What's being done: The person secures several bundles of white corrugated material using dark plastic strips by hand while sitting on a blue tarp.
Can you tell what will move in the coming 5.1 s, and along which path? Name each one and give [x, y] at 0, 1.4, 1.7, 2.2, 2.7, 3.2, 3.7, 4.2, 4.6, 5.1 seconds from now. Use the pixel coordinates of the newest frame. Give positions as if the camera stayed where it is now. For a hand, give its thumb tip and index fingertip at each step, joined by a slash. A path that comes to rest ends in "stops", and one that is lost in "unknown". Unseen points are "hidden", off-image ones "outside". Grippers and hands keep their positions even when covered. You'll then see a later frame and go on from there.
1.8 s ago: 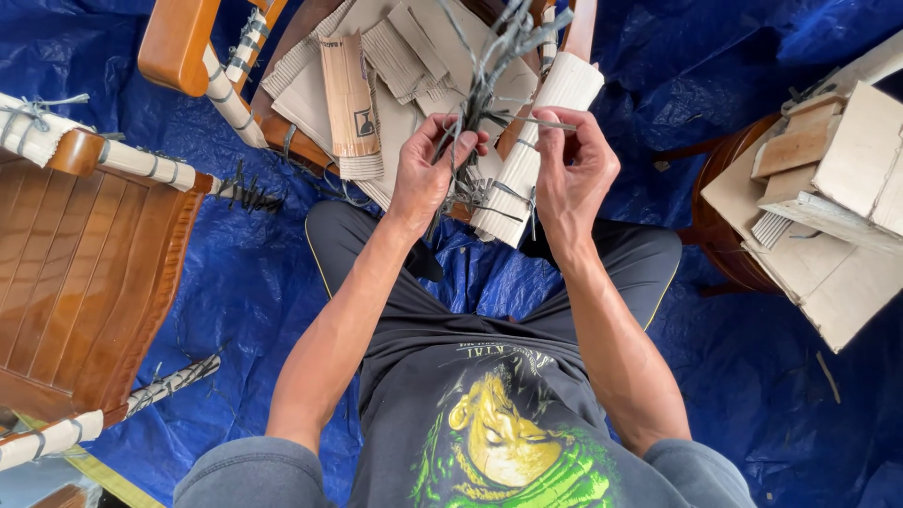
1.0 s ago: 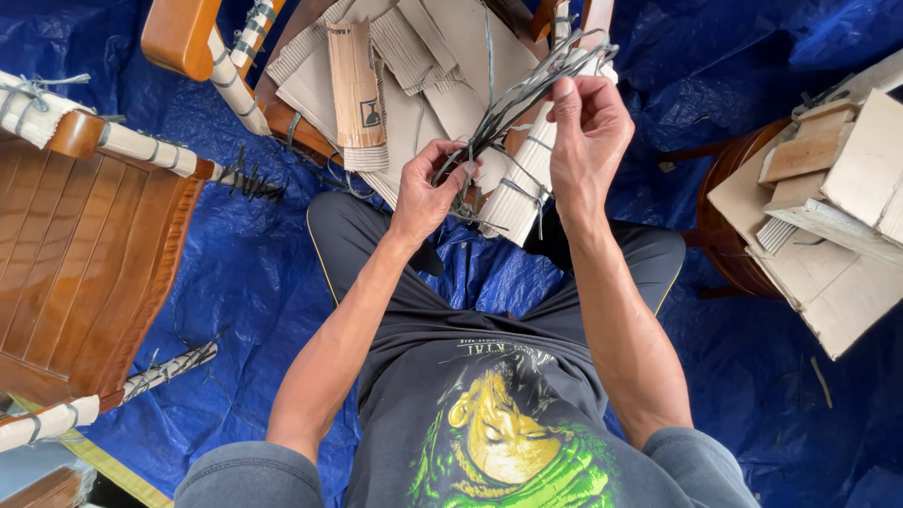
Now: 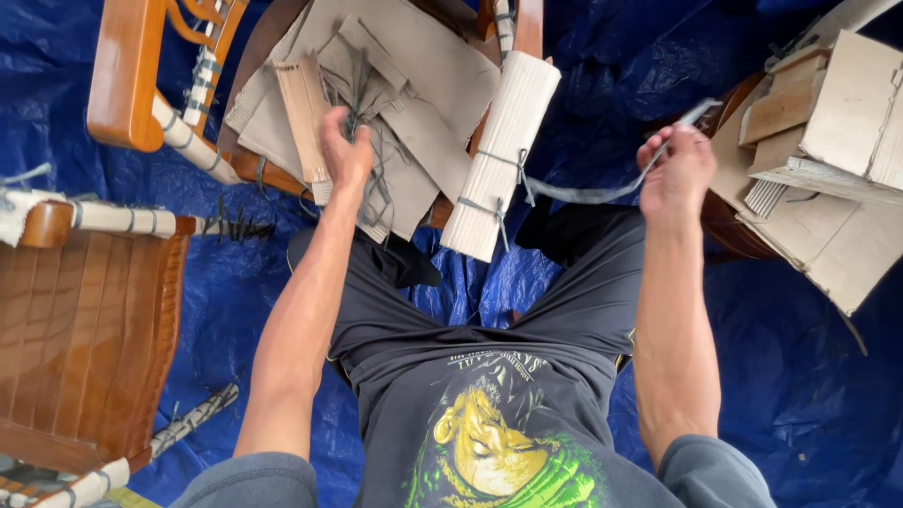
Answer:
bunch of dark plastic strips: [356, 120] [355, 141] stops
dark plastic strip: [628, 188] hidden hidden [542, 214] [543, 166] [546, 173] [558, 141] [549, 106] [545, 122] [541, 140]
left hand: [362, 126]/[342, 109] [493, 149]/[500, 148] [491, 161]/[491, 139] [481, 164]/[477, 169] [480, 117]/[467, 126] [499, 130]/[480, 127] [512, 119]/[487, 115] [537, 140]/[526, 124] [573, 126]/[567, 115] [529, 117]/[534, 131]
right hand: [681, 124]/[676, 129] [497, 158]/[493, 146] [495, 162]/[492, 153] [506, 171]/[502, 174] [556, 164]/[550, 161] [552, 167]/[546, 150] [554, 143]/[545, 137] [537, 129]/[531, 125] [545, 133]/[540, 133] [543, 143]/[545, 132]

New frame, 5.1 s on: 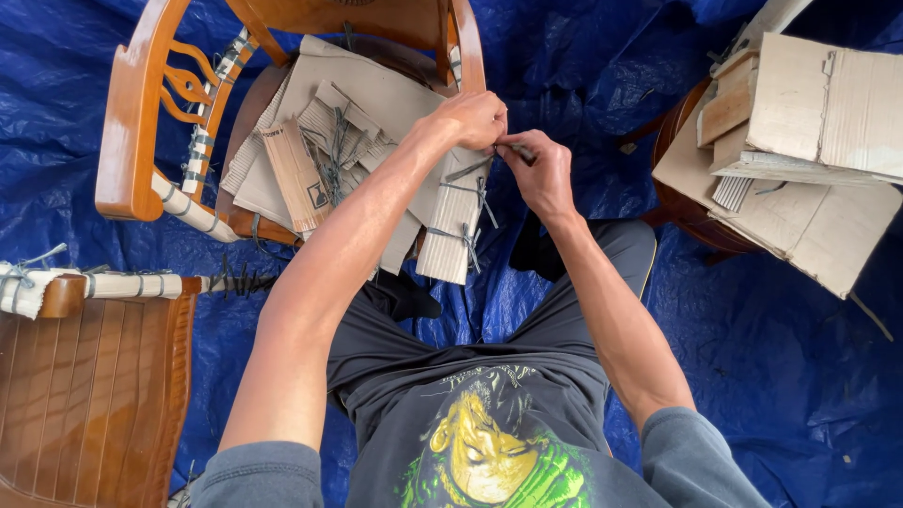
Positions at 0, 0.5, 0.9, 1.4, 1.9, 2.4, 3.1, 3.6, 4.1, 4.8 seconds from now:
dark plastic strip: [501, 145] [504, 140] [492, 154] [486, 141] [503, 128] [496, 126] [499, 137] [499, 122] [491, 133] [486, 141]
left hand: [488, 128]/[496, 140] [486, 130]/[481, 136] [480, 94]/[465, 101] [472, 143]/[454, 134] [528, 103]/[502, 100] [496, 138]/[499, 119] [489, 120]/[479, 121] [498, 127]/[494, 121] [488, 115]/[488, 110] [458, 137]/[460, 135]
right hand: [500, 147]/[501, 137] [503, 140]/[508, 134] [496, 161]/[494, 167] [510, 123]/[507, 129] [494, 133]/[490, 129] [500, 123]/[492, 125] [533, 121]/[524, 120] [539, 104]/[536, 95] [491, 137]/[491, 139] [510, 134]/[507, 137]

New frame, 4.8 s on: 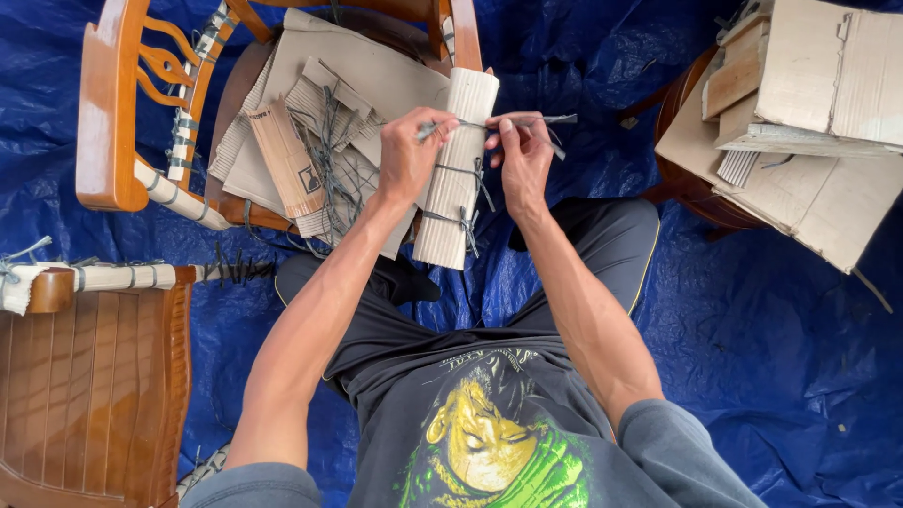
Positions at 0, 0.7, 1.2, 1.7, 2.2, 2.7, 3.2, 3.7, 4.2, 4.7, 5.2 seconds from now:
dark plastic strip: [483, 127] [492, 116] [499, 109] [496, 115] [498, 116] [496, 123] [496, 120] [497, 121] [475, 124] [465, 111] [465, 111]
left hand: [454, 123]/[455, 121] [527, 98]/[512, 96] [487, 119]/[472, 114] [484, 106]/[490, 95] [485, 120]/[487, 108] [485, 128]/[490, 121] [490, 129]/[482, 124] [490, 117]/[488, 117] [461, 104]/[461, 102] [339, 172]/[333, 167] [369, 170]/[354, 162]
right hand: [508, 118]/[505, 122] [492, 119]/[489, 126] [494, 109]/[486, 119] [501, 111]/[498, 120] [499, 117]/[500, 119] [500, 121]/[501, 125] [493, 128]/[503, 118] [500, 120]/[508, 118] [501, 154]/[506, 150] [524, 240]/[524, 240] [515, 235]/[517, 234]

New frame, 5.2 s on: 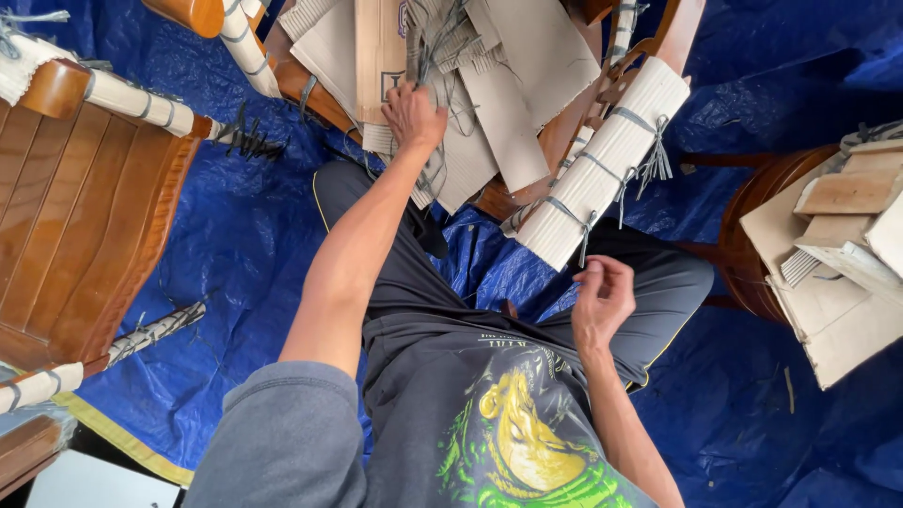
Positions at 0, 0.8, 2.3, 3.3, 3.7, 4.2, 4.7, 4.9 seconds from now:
bunch of dark plastic strips: [427, 59] [514, 126] [531, 107] [462, 94] [438, 65] stops
dark plastic strip: hidden hidden [620, 91] [793, 135] [652, 272] [552, 279] [599, 324] [605, 326]
left hand: [443, 112]/[429, 95] [497, 169]/[505, 146] [547, 129]/[537, 114] [473, 113]/[466, 108] [526, 153]/[525, 149] [547, 227]/[537, 209] [547, 221]/[539, 193] [550, 221]/[541, 194]
right hand: [595, 261]/[594, 260] [595, 95]/[594, 102] [617, 95]/[595, 87] outside [715, 252]/[708, 257] [557, 285]/[552, 288] [602, 325]/[594, 327] [605, 330]/[600, 331]

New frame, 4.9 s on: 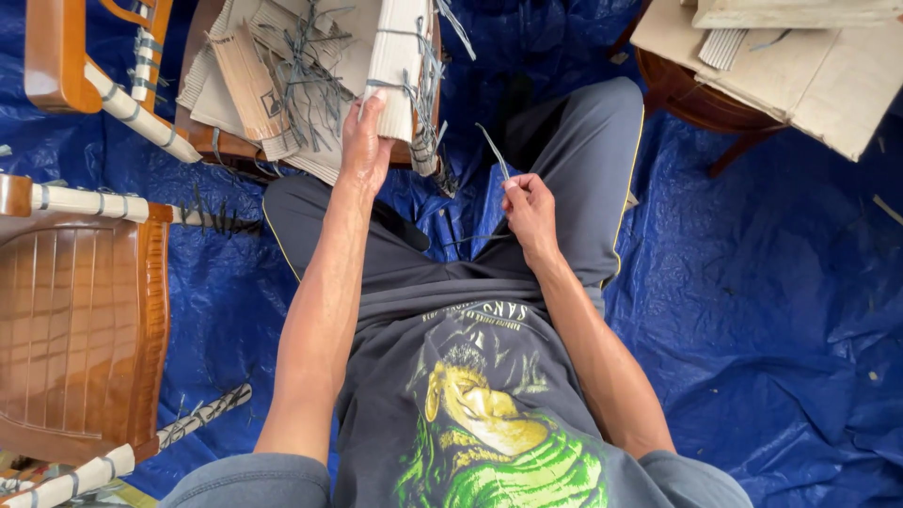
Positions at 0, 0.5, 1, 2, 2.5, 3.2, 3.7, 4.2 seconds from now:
dark plastic strip: [506, 178] [492, 84] [478, 15] outside outside outside stops
left hand: [379, 97]/[381, 88] [331, 64]/[360, 70] outside outside outside outside outside outside
right hand: [508, 181]/[507, 186] [494, 79]/[491, 86] outside outside outside outside outside outside

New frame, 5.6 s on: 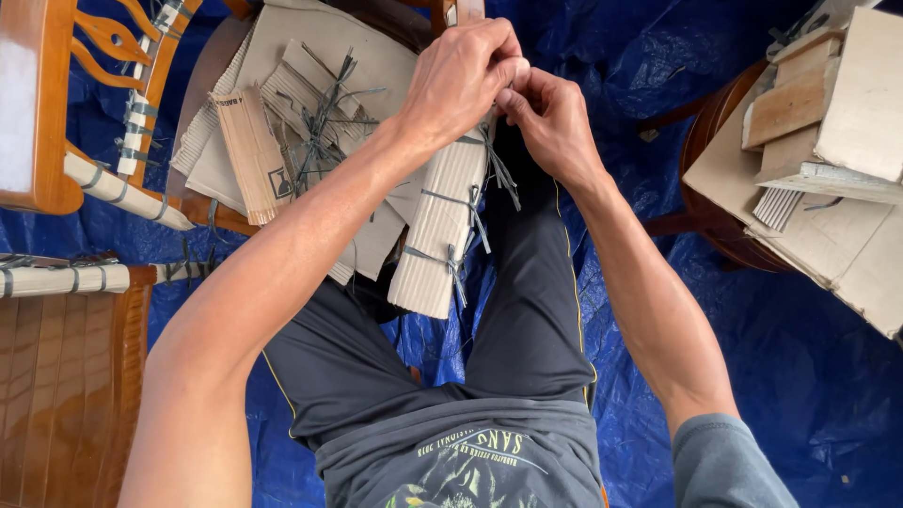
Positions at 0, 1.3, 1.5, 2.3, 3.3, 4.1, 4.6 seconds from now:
dark plastic strip: [505, 99] [494, 106] [494, 104] [504, 100] [485, 117] hidden hidden
left hand: [522, 61]/[505, 62] [497, 98]/[501, 57] [504, 98]/[501, 59] [499, 89]/[506, 88] [524, 222]/[526, 223] outside [424, 364]/[427, 368]
right hand: [499, 89]/[496, 97] [508, 116]/[504, 99] [513, 113]/[509, 97] [513, 102]/[522, 99] [550, 219]/[555, 213] [538, 283]/[543, 283] [533, 277]/[539, 277]

